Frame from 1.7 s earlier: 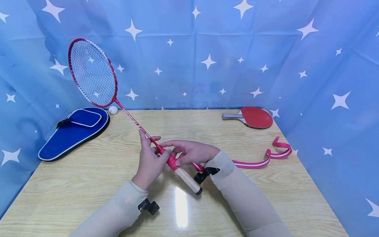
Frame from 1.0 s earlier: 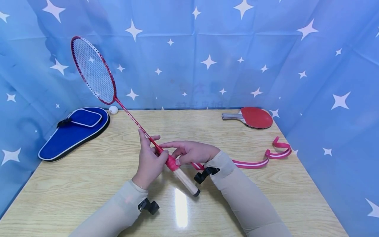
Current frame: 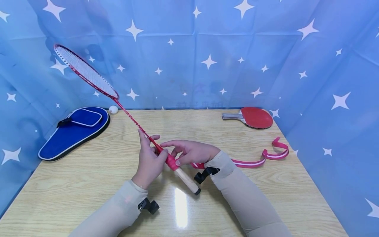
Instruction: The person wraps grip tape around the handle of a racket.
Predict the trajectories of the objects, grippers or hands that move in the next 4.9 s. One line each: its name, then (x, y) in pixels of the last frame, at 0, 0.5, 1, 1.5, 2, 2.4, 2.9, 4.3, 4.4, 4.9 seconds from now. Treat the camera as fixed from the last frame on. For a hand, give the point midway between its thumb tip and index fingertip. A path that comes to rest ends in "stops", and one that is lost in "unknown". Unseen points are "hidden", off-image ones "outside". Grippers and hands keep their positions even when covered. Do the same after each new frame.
pink grip tape: (242, 164) (241, 163) (240, 163) (239, 163) (239, 162) (238, 163) (238, 161) (236, 159) stops

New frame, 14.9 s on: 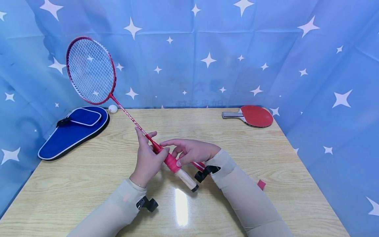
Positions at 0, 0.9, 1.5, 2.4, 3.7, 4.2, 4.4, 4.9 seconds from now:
red badminton racket: (112, 97) (109, 98) (109, 98) (105, 97) (105, 98) (106, 97) (105, 97) (102, 97)

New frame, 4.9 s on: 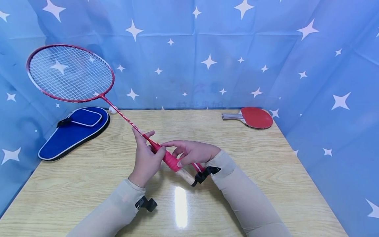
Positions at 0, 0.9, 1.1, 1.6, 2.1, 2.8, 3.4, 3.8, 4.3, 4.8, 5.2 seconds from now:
pink grip tape: (198, 167) (174, 163) (173, 161) stops

